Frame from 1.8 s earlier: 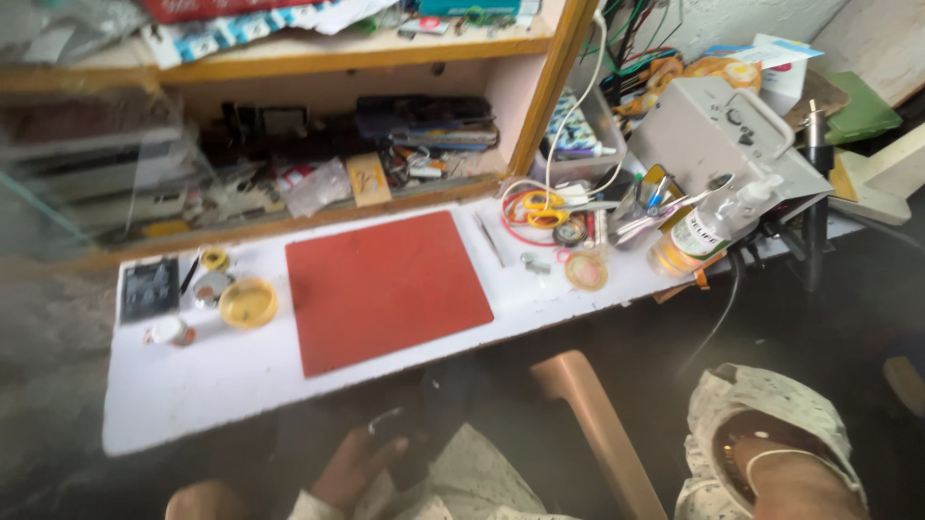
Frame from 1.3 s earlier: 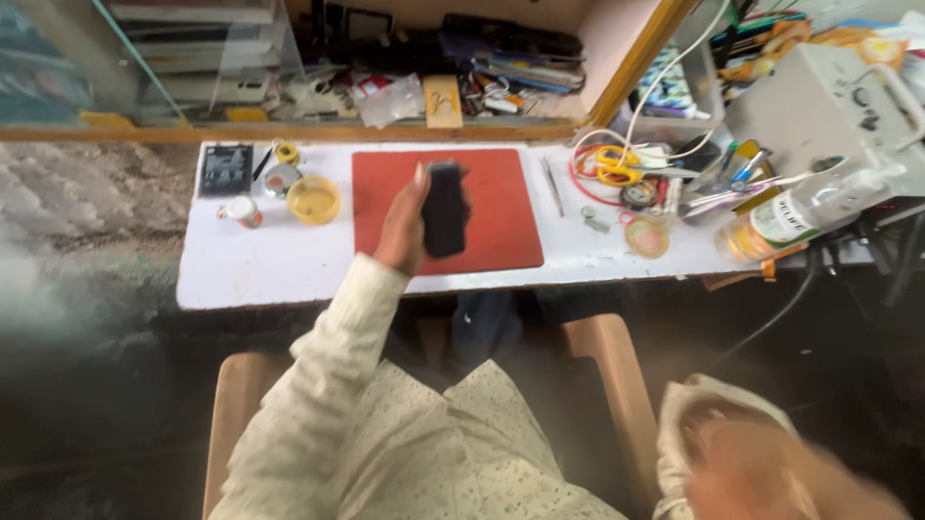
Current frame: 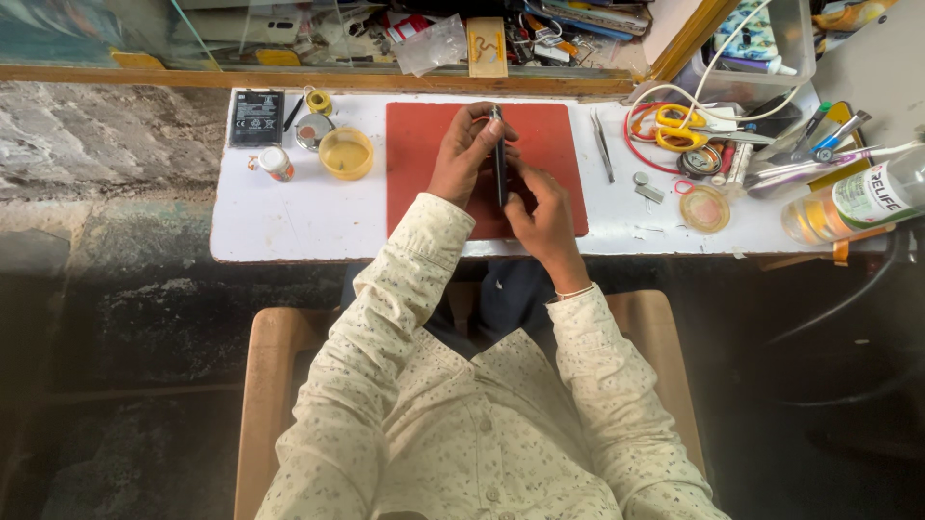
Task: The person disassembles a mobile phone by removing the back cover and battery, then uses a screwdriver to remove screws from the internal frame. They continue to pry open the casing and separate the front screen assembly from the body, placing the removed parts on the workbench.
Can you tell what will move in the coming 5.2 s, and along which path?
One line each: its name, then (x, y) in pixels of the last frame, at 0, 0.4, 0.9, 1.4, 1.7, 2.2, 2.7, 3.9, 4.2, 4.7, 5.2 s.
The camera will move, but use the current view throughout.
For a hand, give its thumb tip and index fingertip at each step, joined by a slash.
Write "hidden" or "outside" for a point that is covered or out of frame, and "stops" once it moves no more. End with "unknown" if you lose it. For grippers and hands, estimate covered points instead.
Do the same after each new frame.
left hand: (498, 124)/(500, 110) (520, 160)/(513, 115) (515, 167)/(509, 126) (510, 166)/(501, 131) (509, 167)/(498, 134) (514, 163)/(499, 131) (510, 160)/(499, 128) (485, 144)/(510, 111) (486, 147)/(506, 112) (496, 144)/(504, 108) (470, 126)/(480, 91)
right hand: (513, 195)/(510, 158) (521, 183)/(524, 147) (507, 172)/(517, 137) (510, 169)/(513, 135) (512, 168)/(517, 136) (515, 171)/(520, 135) (509, 167)/(516, 138) (493, 179)/(520, 128) (502, 180)/(524, 126) (504, 181)/(521, 123) (493, 177)/(520, 128)

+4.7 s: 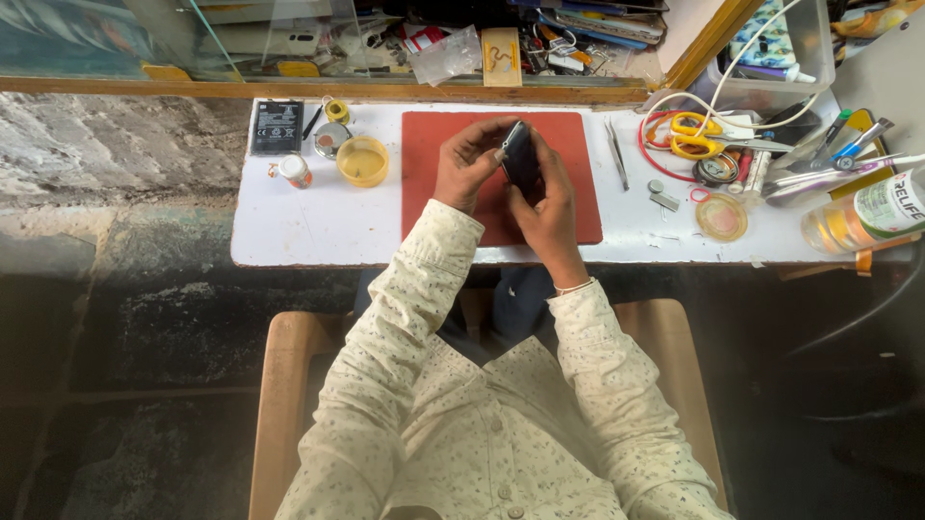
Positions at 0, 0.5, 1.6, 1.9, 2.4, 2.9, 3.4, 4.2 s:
mobile phone body: (519, 156) (515, 153) (545, 164) (542, 165) (544, 168) (540, 168) (545, 164) (538, 156)
dark blue phone back cover: (522, 159) (515, 155) (546, 162) (542, 163) (544, 167) (540, 167) (545, 163) (538, 156)
left hand: (506, 149)/(514, 114) (480, 131)/(490, 97) (529, 174)/(538, 141) (527, 182)/(537, 145) (527, 187)/(535, 152) (525, 183)/(532, 153) (535, 182)/(533, 169) (506, 149)/(486, 123)
right hand: (514, 186)/(531, 128) (503, 182)/(529, 134) (532, 178)/(571, 136) (522, 176)/(561, 137) (524, 178)/(560, 146) (520, 178)/(554, 144) (513, 181)/(557, 145) (550, 169)/(573, 154)

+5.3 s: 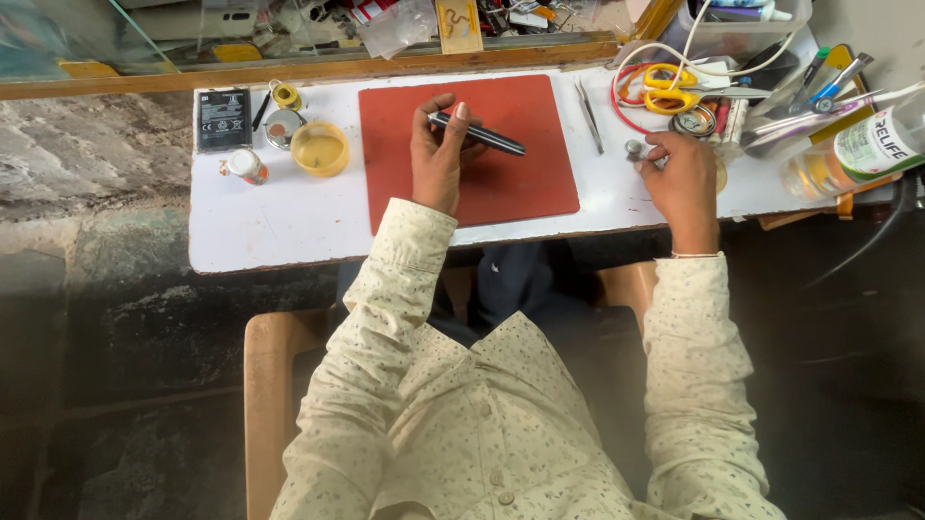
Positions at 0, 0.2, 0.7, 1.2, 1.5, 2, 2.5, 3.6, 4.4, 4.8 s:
mobile phone body: (477, 133) (478, 133) (478, 133) (478, 133) (477, 133) (478, 134) (479, 133) (482, 130) (443, 132) (443, 140)
dark blue phone back cover: (477, 134) (478, 135) (478, 135) (478, 135) (477, 134) (478, 135) (479, 135) (482, 131) (443, 132) (442, 141)
small flat metal pry tool: hidden hidden hidden hidden hidden (646, 136) hidden (611, 160) (521, 132) (503, 163)
left hand: (461, 110)/(454, 99) (462, 111)/(454, 99) (462, 113)/(454, 101) (464, 113)/(455, 101) (464, 113)/(455, 102) (464, 113)/(456, 102) (466, 112)/(455, 101) (473, 118)/(452, 117) (442, 115)/(406, 78) (411, 102)/(413, 84)
right hand: (636, 160)/(643, 138) (647, 149)/(645, 133) (652, 147)/(642, 126) (634, 162)/(624, 149) (636, 155)/(632, 154) (633, 139)/(630, 122) (640, 144)/(625, 137) (626, 134)/(623, 126) (523, 127)/(520, 120) (507, 163)/(507, 149)

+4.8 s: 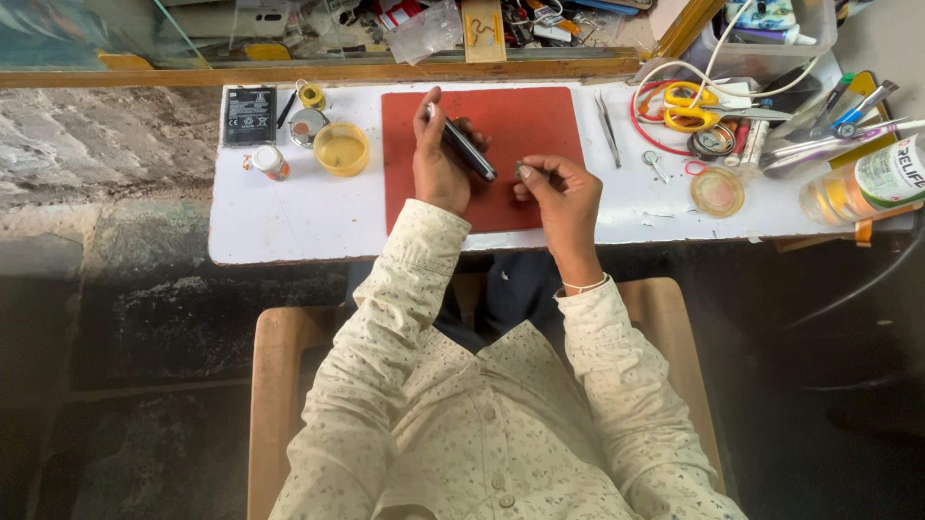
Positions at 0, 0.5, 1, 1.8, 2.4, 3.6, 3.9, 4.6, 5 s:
mobile phone body: (462, 144) (471, 142) (475, 143) (478, 142) (481, 142) (479, 139) (477, 138) (477, 133) (480, 127)
dark blue phone back cover: (461, 146) (470, 144) (474, 144) (477, 144) (479, 144) (477, 140) (476, 140) (476, 134) (476, 125)
small flat metal pry tool: (522, 169) (517, 165) (522, 164) (523, 161) (534, 164) (518, 157) (513, 150) (507, 148) (499, 128)
left hand: (434, 106)/(437, 89) (446, 110)/(442, 103) (449, 109)/(446, 106) (455, 107)/(448, 108) (456, 108)/(450, 109) (459, 107)/(452, 106) (461, 108)/(453, 109) (464, 111)/(455, 104) (485, 139)/(468, 95)
right hand: (524, 170)/(525, 156) (526, 170)/(521, 160) (528, 171)/(528, 162) (525, 165)/(528, 157) (528, 167)/(531, 157) (523, 158)/(522, 147) (514, 152)/(516, 139) (512, 151)/(512, 139) (503, 135)/(505, 121)

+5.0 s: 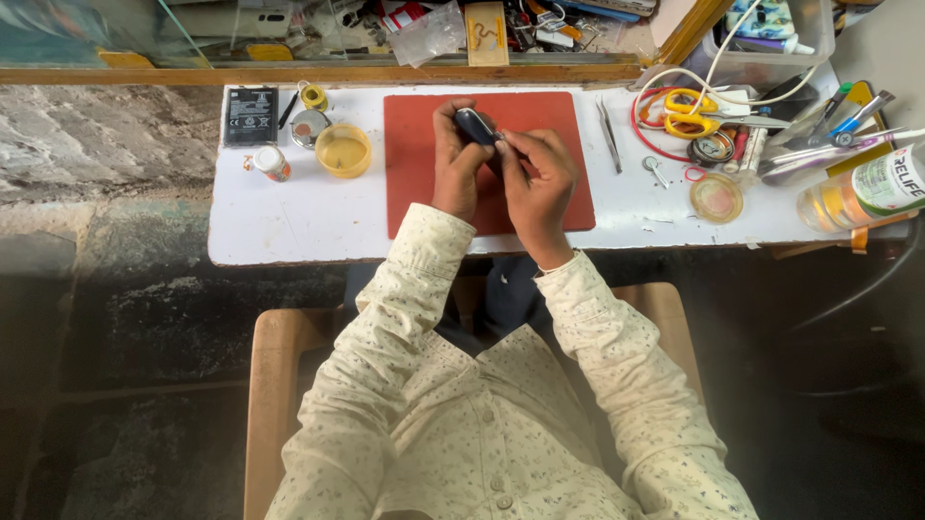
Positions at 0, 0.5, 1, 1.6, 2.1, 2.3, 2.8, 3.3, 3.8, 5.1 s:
mobile phone body: (480, 136) (493, 145) (499, 142) (527, 149) (537, 154) (543, 150) (561, 153) (538, 170) (529, 173) (518, 169)
dark blue phone back cover: (476, 133) (487, 145) (493, 145) (520, 153) (529, 160) (534, 157) (530, 149) (468, 124) (233, 98) (249, 129)
small flat metal pry tool: (499, 137) (505, 141) (525, 136) (536, 137) (541, 143) (551, 139) (601, 147) (591, 169) (578, 175) (567, 183)
left hand: (484, 147)/(468, 104) (511, 160)/(482, 102) (517, 162)/(489, 84) (536, 176)/(535, 113) (526, 188)/(542, 119) (527, 187)/(544, 114) (531, 178)/(533, 113) (455, 120)/(474, 117) (226, 92)/(214, 79) (495, 143)/(487, 126)
right hand: (502, 144)/(504, 131) (508, 149)/(507, 137) (531, 145)/(531, 129) (545, 146)/(544, 126) (554, 145)/(547, 130) (559, 141)/(556, 130) (588, 146)/(595, 143) (581, 167)/(590, 166) (563, 173)/(573, 172) (551, 189)/(561, 188)

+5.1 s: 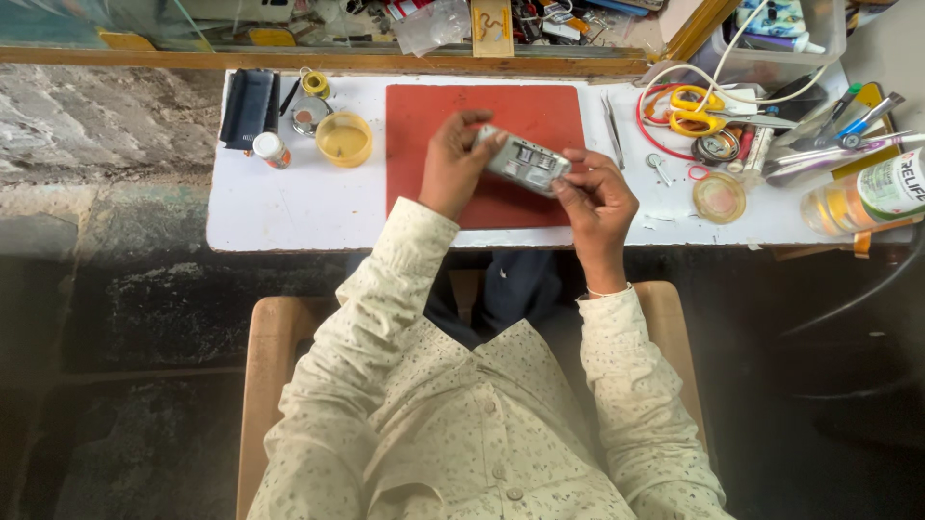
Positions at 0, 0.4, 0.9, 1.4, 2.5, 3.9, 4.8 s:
mobile phone body: (523, 160) (496, 141) (502, 145) (501, 145) (501, 147) (510, 126) (514, 138)
small flat metal pry tool: (572, 176) (565, 182) (544, 147) (510, 134) (503, 137) (550, 115) (551, 114)
left hand: (502, 133)/(494, 116) (495, 97)/(497, 99) (495, 107)/(503, 106) (494, 107)/(502, 106) (494, 109)/(500, 110) (507, 117)/(511, 93) (508, 141)/(516, 97)
right hand: (556, 182)/(567, 182) (546, 184)/(552, 174) (543, 154)/(540, 137) (516, 137)/(510, 125) (519, 140)/(507, 133) (541, 110)/(550, 110) (542, 106)/(550, 107)

